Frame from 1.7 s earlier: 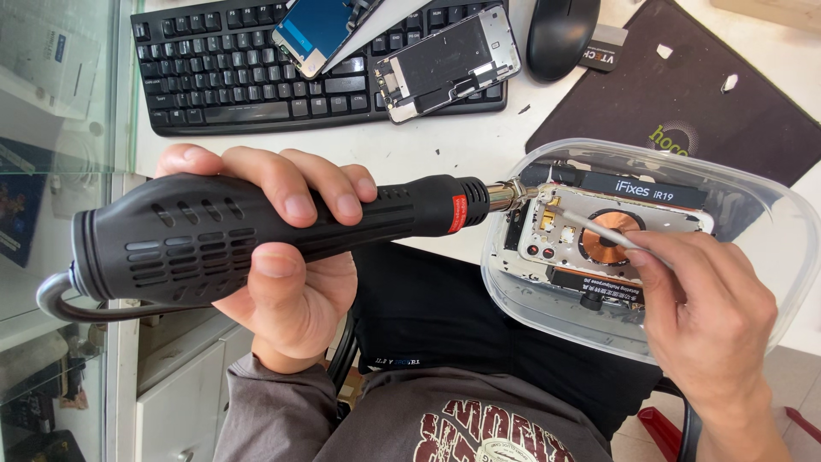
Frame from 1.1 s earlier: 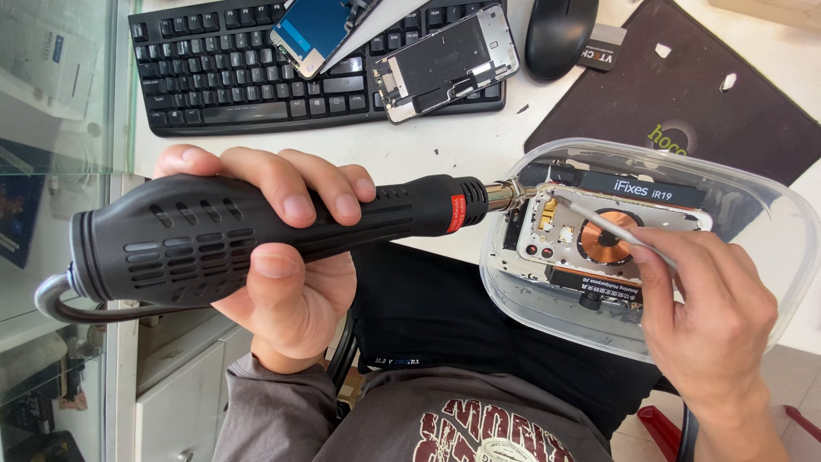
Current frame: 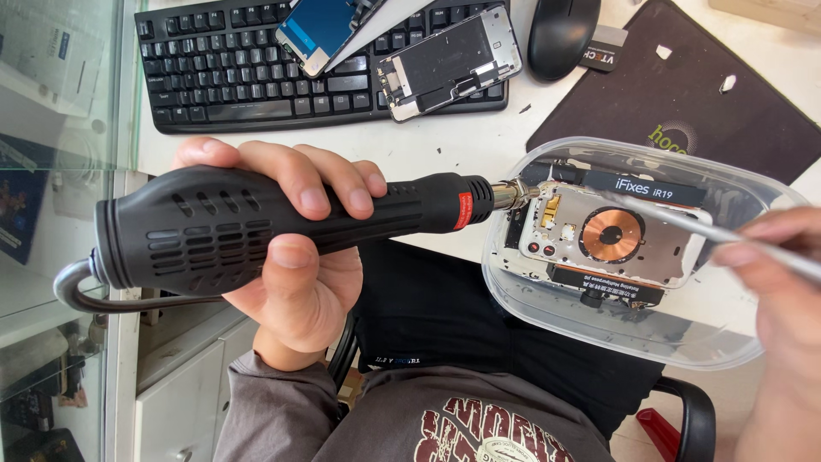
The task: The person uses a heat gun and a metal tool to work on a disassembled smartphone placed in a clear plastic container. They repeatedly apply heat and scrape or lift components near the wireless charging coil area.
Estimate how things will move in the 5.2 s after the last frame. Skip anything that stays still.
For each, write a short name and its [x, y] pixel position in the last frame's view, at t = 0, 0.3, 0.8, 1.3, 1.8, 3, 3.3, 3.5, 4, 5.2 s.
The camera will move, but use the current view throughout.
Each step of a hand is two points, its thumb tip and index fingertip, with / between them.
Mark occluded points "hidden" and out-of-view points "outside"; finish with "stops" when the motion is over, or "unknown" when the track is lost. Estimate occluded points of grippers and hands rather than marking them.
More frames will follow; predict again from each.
black heat gun: [303, 225] [306, 226] [308, 214] [306, 227] [308, 224] [311, 228] [311, 225] [311, 227] [312, 228] [322, 225]
silver metal scraping knife: [716, 235] [719, 168] [660, 118] [633, 104] [641, 103] [629, 116] [635, 115] [638, 113] [636, 115] [627, 121]
left hand: [294, 237]/[235, 161] [295, 238]/[235, 161] [301, 226]/[237, 153] [302, 241]/[237, 159] [307, 239]/[241, 157] [313, 240]/[250, 163] [311, 240]/[252, 163] [312, 242]/[251, 165] [312, 240]/[252, 165] [313, 234]/[257, 161]
right hand: [715, 249]/[741, 241] [748, 171]/[748, 175] [659, 106]/[710, 31] [634, 95]/[676, 23] [633, 101]/[686, 31] [627, 107]/[673, 58] [638, 106]/[682, 59] [637, 105]/[685, 61] [636, 110]/[681, 67] [624, 108]/[671, 80]

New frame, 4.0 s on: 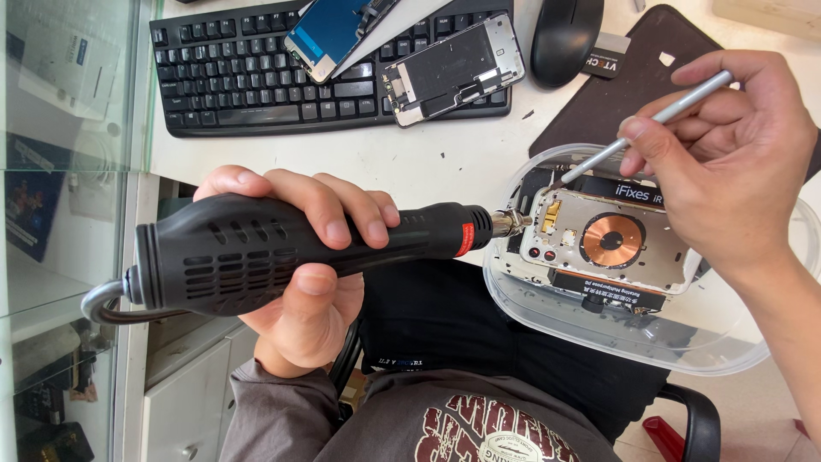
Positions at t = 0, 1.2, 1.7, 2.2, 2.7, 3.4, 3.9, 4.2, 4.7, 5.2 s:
silver metal scraping knife: [638, 132] [629, 137] [633, 137] [633, 139] [634, 156] [635, 165] [627, 201] stops
left hand: [319, 264]/[261, 188] [320, 257]/[266, 185] [324, 256]/[267, 184] [325, 253]/[266, 183] [331, 273]/[255, 193] [337, 269]/[259, 191] [335, 267]/[259, 194] [335, 266]/[257, 198] [336, 268]/[259, 200] [332, 273]/[261, 198]
right hand: [638, 128]/[683, 87] [626, 125]/[672, 99] [628, 123]/[680, 100] [626, 129]/[679, 104] [635, 142]/[681, 133] [634, 152]/[664, 156] [634, 203]/[635, 188] [634, 212]/[634, 196] stops

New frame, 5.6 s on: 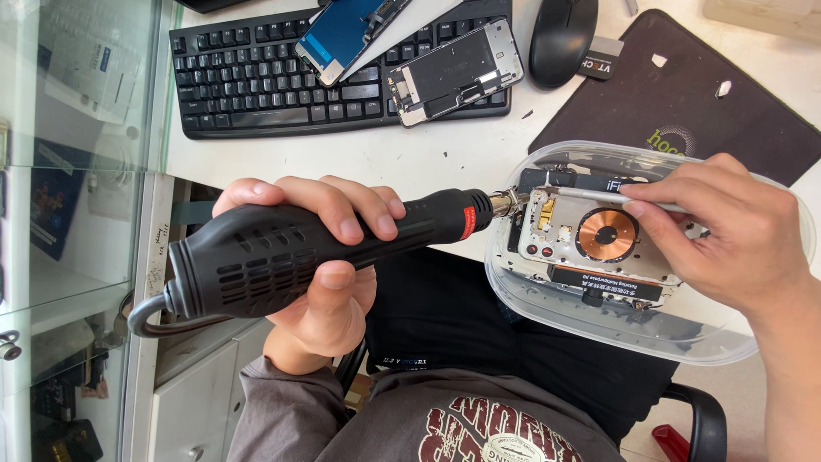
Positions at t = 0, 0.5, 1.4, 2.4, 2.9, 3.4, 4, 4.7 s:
silver metal scraping knife: [625, 200] [626, 203] [622, 205] [587, 86] [596, 100] [599, 108] [601, 117] [604, 116]
right hand: [637, 209]/[641, 193] [642, 207]/[644, 190] [637, 214]/[637, 196] [575, 82]/outside [583, 97]/[607, 18] [589, 92]/[613, 40] [590, 100]/[623, 64] [596, 101]/[628, 67]

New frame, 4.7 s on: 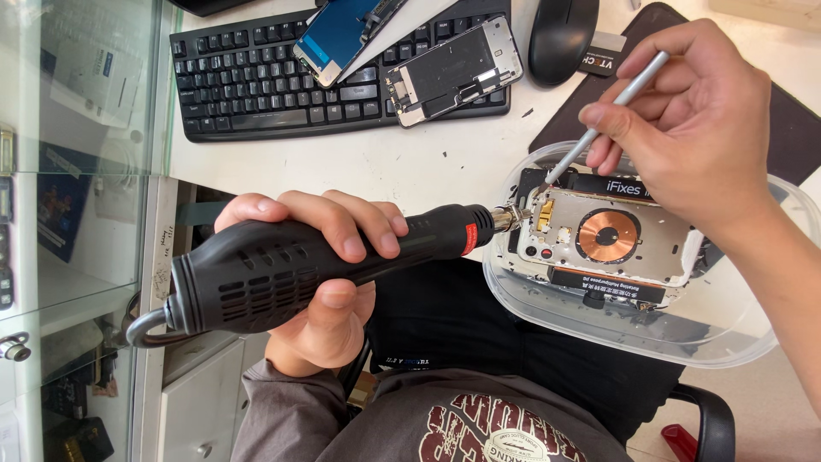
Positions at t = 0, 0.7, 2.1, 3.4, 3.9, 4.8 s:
silver metal scraping knife: [603, 123] [603, 118] [596, 123] [645, 189] [638, 228] [618, 234]
right hand: [594, 108]/[627, 73] [594, 100]/[623, 61] [588, 103]/[610, 66] [664, 169]/[710, 160] [649, 227]/[673, 231] [629, 244]/[632, 231]

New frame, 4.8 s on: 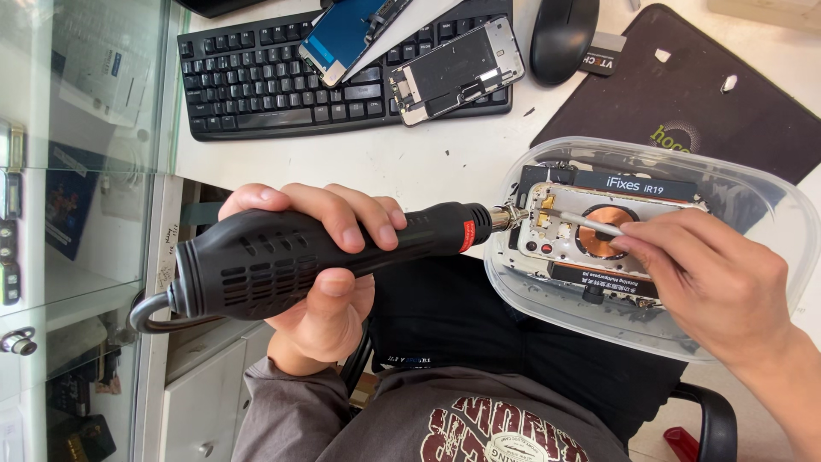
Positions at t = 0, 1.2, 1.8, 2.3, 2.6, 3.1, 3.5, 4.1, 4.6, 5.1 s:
silver metal scraping knife: [616, 231] [613, 228] [617, 226] [611, 233] [610, 233] [610, 235] [613, 236] [606, 237] [618, 236] [652, 243]
right hand: [627, 241]/[629, 228] [628, 236]/[620, 222] [634, 235]/[629, 221] [625, 237]/[624, 226] [624, 239]/[621, 226] [622, 248]/[620, 231] [629, 240]/[623, 226] [628, 253]/[621, 233] [634, 244]/[630, 228] [673, 250]/[670, 234]

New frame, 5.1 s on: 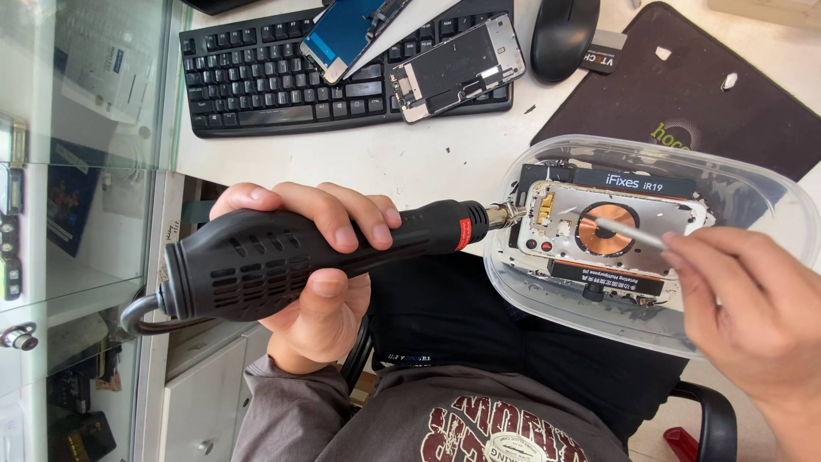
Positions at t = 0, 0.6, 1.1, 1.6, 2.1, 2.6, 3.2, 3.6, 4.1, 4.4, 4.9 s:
silver metal scraping knife: [657, 241] [783, 286] [780, 361] [718, 306] [627, 231] [616, 235] stops
right hand: [679, 249]/[676, 232] [672, 284]/[657, 257] [653, 291]/[642, 267] [676, 282]/[668, 262] [652, 245]/[643, 225] [650, 256]/[631, 231] [655, 261]/[632, 235] [658, 263]/[633, 239] [663, 255]/[636, 234] [660, 257]/[632, 236] [656, 260]/[626, 235]

